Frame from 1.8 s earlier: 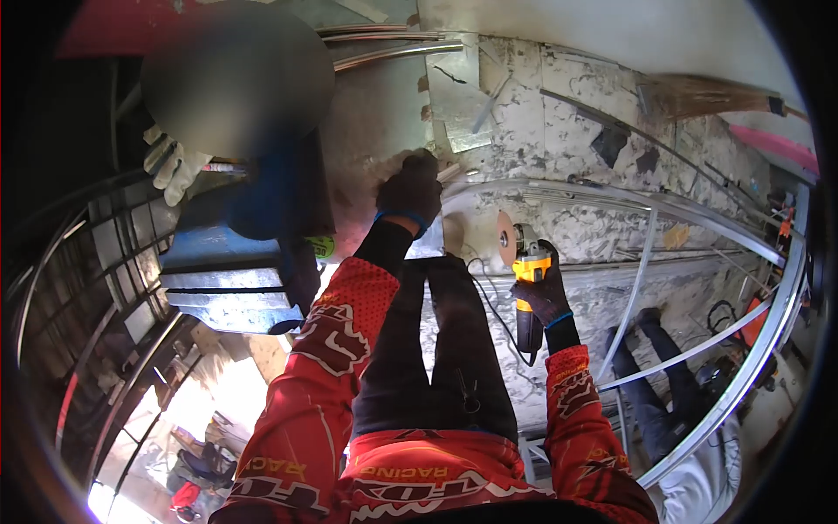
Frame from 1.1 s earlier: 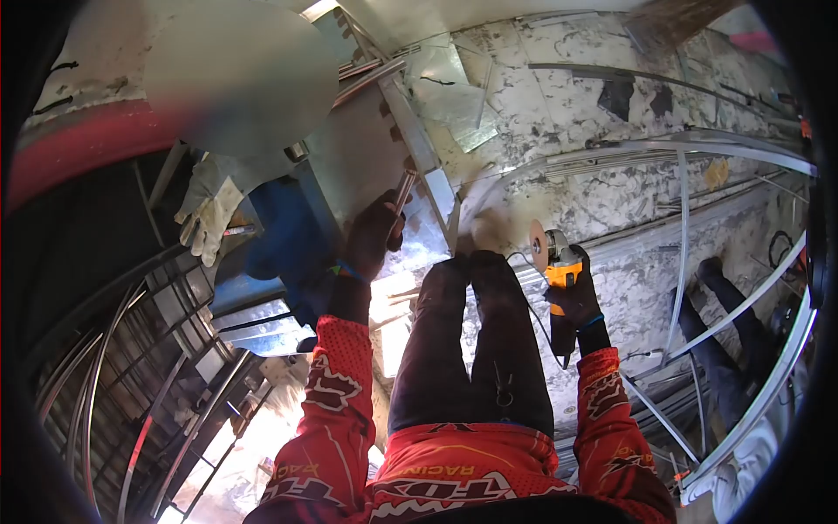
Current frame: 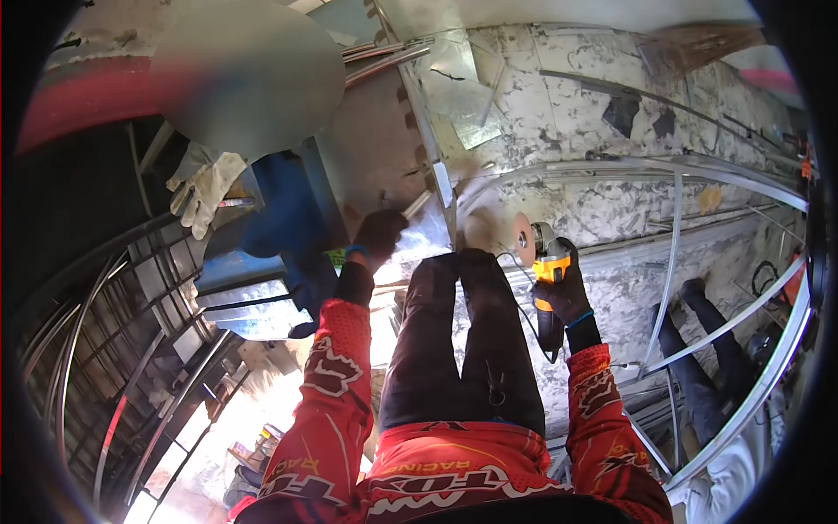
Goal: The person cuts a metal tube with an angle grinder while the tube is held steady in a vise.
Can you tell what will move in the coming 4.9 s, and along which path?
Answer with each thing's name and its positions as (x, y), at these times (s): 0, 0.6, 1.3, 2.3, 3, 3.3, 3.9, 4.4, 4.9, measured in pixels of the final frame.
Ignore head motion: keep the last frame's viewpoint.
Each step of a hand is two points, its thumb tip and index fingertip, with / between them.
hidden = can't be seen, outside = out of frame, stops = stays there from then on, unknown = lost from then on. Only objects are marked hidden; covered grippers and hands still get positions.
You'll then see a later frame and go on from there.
yellow and black angle grinder: (549, 276) (545, 275) (537, 278) (533, 277) (527, 274) (523, 271) (514, 267) (506, 260) (521, 267)
short steel tube piece: (414, 207) (416, 169) (425, 182) (390, 201) (408, 200) (406, 203) (401, 242) (397, 273) (394, 293)
left hand: (397, 229)/(403, 225) (406, 193)/(397, 169) (404, 199)/(403, 176) (389, 215)/(382, 204) (402, 235)/(404, 229) (405, 238)/(406, 235) (395, 286)/(393, 287) (397, 293)/(395, 285) (402, 306)/(401, 310)
right hand: (533, 287)/(557, 239) (529, 289)/(551, 240) (521, 292)/(543, 241) (517, 294)/(539, 243) (513, 290)/(530, 237) (509, 290)/(524, 235) (503, 282)/(515, 229) (493, 277)/(504, 223) (507, 282)/(519, 229)

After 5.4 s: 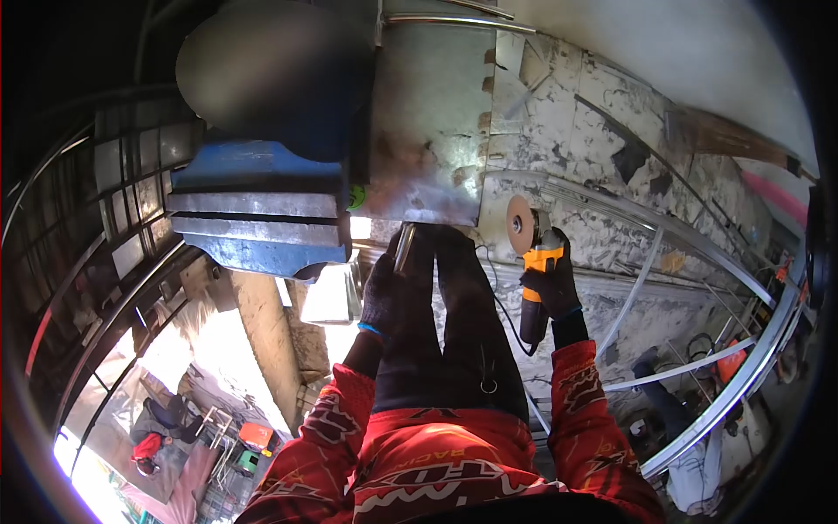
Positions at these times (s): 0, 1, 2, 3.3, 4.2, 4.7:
yellow and black angle grinder: (540, 266) (533, 256) (533, 250) (532, 250) (520, 192) (506, 144)
short steel tube piece: (403, 248) (400, 200) (478, 192) (398, 142) (405, 152) (405, 152)
left hand: (393, 264)/(403, 259) (401, 229)/(381, 210) (458, 209)/(452, 180) (396, 180)/(389, 157) (524, 272)/(519, 257) (510, 227)/(480, 194)
right hand: (525, 277)/(550, 231) (518, 271)/(539, 224) (516, 267)/(539, 216) (518, 268)/(538, 217) (539, 197)/(518, 179) (484, 167)/(492, 142)

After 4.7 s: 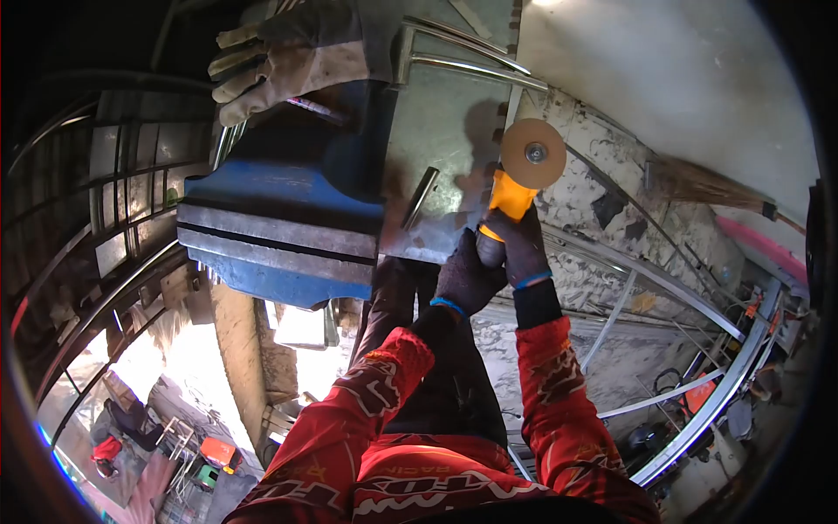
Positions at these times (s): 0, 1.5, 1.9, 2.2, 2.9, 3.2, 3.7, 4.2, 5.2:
yellow and black angle grinder: (512, 196) (466, 149) (467, 156) stops
short steel tube piece: (420, 198) (420, 198) (416, 209) (450, 329) (277, 256) (270, 249) (266, 253) (240, 416) hidden
long steel tube: hidden hidden hidden hidden hidden (255, 99) (241, 98) (57, 272) hidden
left hand: (506, 271)/(480, 238) (427, 256)/(409, 225) (425, 235)/(411, 207) (461, 368)/(448, 330) (216, 168)/(213, 154) (235, 152)/(226, 131) (212, 178)/(209, 164) (134, 434)/(153, 396) unknown
right hand: (492, 217)/(499, 193) (453, 172)/(465, 144) (482, 212)/(495, 192) (452, 324)/(445, 322) (269, 274)/(264, 247) (261, 268)/(261, 239) (256, 262)/(255, 246) (194, 366)/(202, 331) unknown

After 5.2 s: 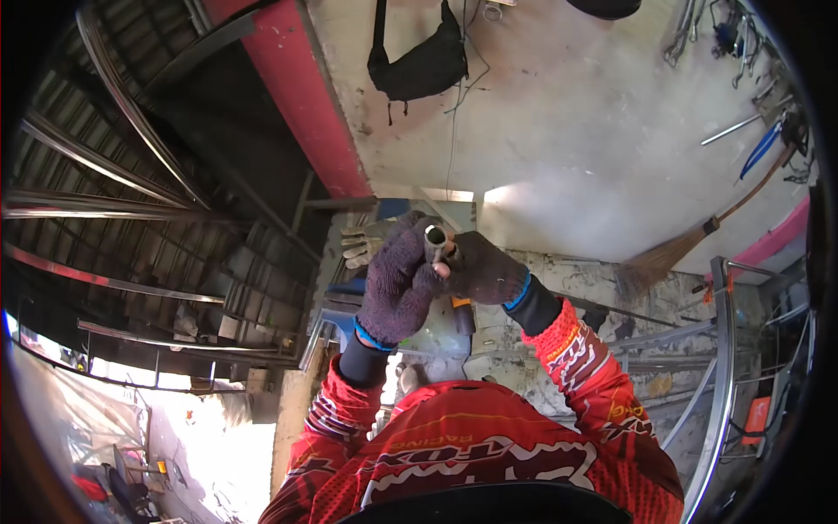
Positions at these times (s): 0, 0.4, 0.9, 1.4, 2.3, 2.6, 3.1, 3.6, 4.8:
short steel tube piece: (452, 249) (476, 235) (485, 235) (485, 235) (466, 220) (463, 219) (451, 222) (458, 214) (454, 206)
long steel tube: (435, 241) (429, 241) (440, 251) (453, 252) (445, 237) (448, 236) (440, 232) (435, 235) (445, 243)
left hand: (447, 268)/(447, 234) (439, 253)/(435, 237) (446, 262)/(437, 235) (461, 264)/(452, 239) (456, 245)/(448, 221) (459, 246)/(448, 221) (456, 238)/(430, 197) (448, 238)/(430, 198) (453, 249)/(450, 231)
right hand: (431, 278)/(430, 267) (474, 253)/(471, 236) (490, 250)/(464, 222) (496, 244)/(470, 225) (481, 212)/(466, 209) (476, 216)/(463, 211) (444, 224)/(456, 208) (485, 199)/(471, 191) (480, 191)/(467, 180)

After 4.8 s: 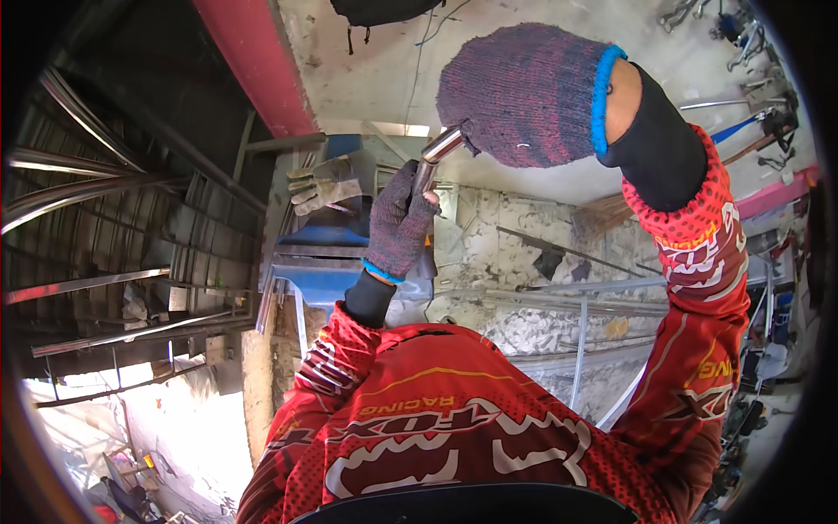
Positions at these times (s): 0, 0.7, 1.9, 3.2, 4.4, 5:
short steel tube piece: (445, 144) (442, 144) (443, 150) (435, 144) (423, 128) (424, 130)
long steel tube: (423, 187) (418, 185) (420, 188) (416, 181) (407, 206) (406, 212)
left hand: (435, 194)/(427, 172) (430, 196)/(421, 168) (435, 199)/(425, 174) (424, 200)/(412, 170) (395, 142)/(385, 94) (396, 149)/(358, 87)
right hand: (487, 128)/(470, 114) (490, 131)/(472, 119) (489, 130)/(460, 118) (477, 128)/(464, 118) (458, 117)/(466, 102) (448, 121)/(459, 104)

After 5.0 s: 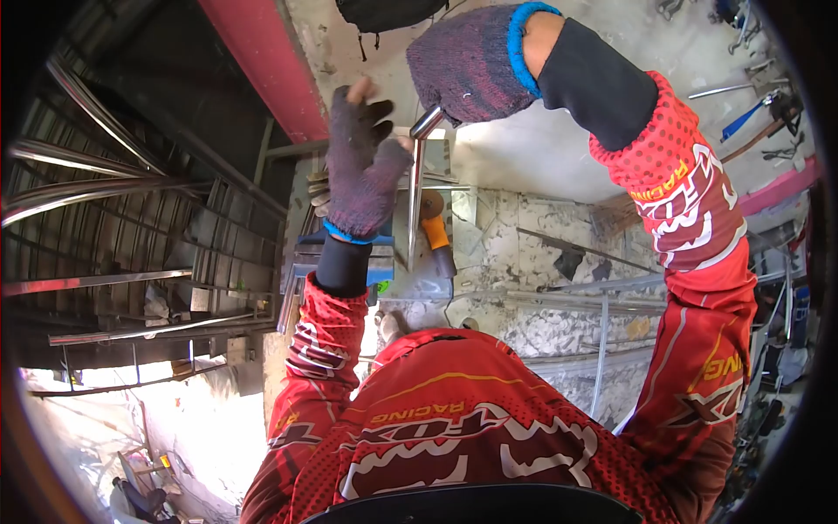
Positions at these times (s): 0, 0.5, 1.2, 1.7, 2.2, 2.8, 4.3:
short steel tube piece: (428, 122) (432, 106) (448, 113) (442, 138) (427, 142) (426, 147) (416, 137)
long steel tube: (415, 199) (393, 201) (391, 206) (385, 215) (375, 215) (375, 213) (370, 208)
left hand: (403, 140)/(366, 85) (352, 282)/(351, 273) (350, 274)/(352, 272) (348, 275)/(350, 271) (351, 279)/(352, 275) (350, 277)/(352, 273) (354, 274)/(357, 269)
right hand: (450, 111)/(460, 96) (455, 99)/(446, 89) (474, 95)/(445, 98) (484, 124)/(447, 120) (466, 125)/(432, 119) (458, 137)/(435, 125) (445, 132)/(443, 119)

